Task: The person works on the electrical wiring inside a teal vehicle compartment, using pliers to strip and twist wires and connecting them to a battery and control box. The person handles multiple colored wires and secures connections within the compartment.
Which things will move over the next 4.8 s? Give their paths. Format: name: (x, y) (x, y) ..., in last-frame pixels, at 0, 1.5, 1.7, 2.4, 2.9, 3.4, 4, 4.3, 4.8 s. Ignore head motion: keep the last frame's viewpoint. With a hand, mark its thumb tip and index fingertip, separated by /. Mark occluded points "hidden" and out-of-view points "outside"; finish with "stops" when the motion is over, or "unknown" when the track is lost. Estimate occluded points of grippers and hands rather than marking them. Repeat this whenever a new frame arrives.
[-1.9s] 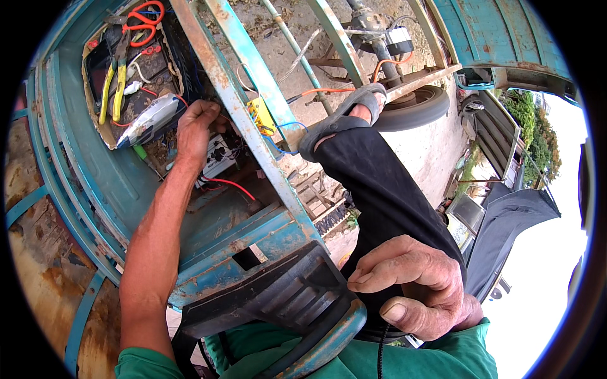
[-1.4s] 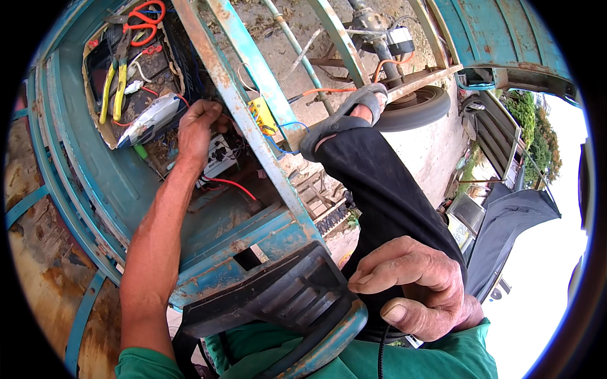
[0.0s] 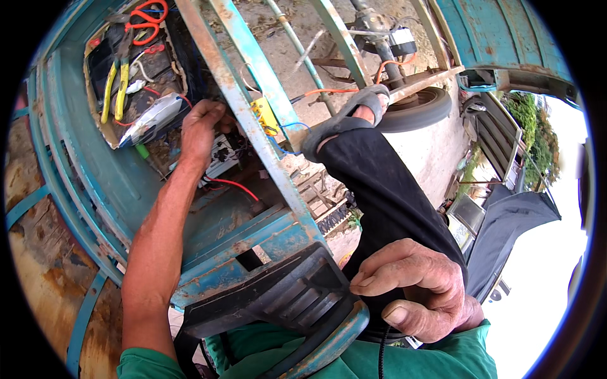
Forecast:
thin wire bundle with white connectors: (227, 126) (238, 129) (238, 137) (233, 154) (231, 150) (233, 149) (227, 149) (227, 148) (208, 153)
left hand: (221, 105)/(227, 109) (235, 125)/(240, 120) (232, 135)/(237, 129) (222, 159)/(228, 144) (224, 156)/(214, 125) (225, 156)/(207, 135) (222, 152)/(223, 148) (221, 150)/(223, 153) (217, 156)/(218, 151)
right hand: (385, 318)/(365, 287) (420, 321)/(405, 285) (440, 357)/(427, 317) outside outside unknown

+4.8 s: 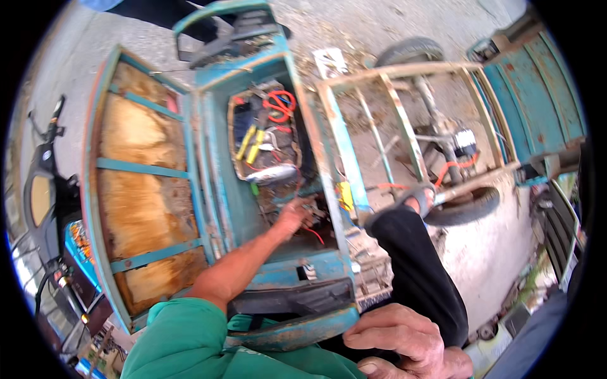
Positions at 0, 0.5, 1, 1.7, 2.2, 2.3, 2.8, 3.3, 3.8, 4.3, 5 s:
thin wire bundle with white connectors: (311, 207) (323, 213) stops
left hand: (316, 211)/(317, 208) (323, 211)/(323, 213) (320, 206)/(323, 208) (310, 217)/(301, 206) (291, 211)/(283, 220) (293, 209)/(285, 219) (280, 184)/(277, 183) (304, 172)/(298, 158) (307, 192)/(302, 175) (287, 166)/(276, 156) (295, 169)/(287, 156)
right hand: (373, 368)/(366, 339) (373, 364)/(367, 341) (353, 363)/(345, 337) (328, 359)/(324, 337) (306, 346)/(302, 326) (302, 346)/(294, 322) (300, 345)/(281, 312) stops

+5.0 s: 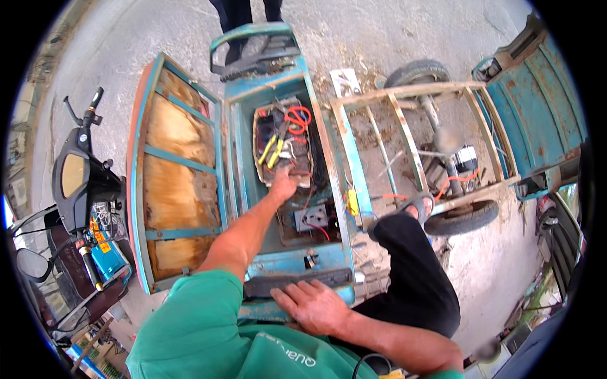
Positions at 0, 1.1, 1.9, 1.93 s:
left hand: (298, 176)/(292, 164) (309, 187)/(307, 210) (324, 227)/(317, 243) (324, 228)/(317, 243)

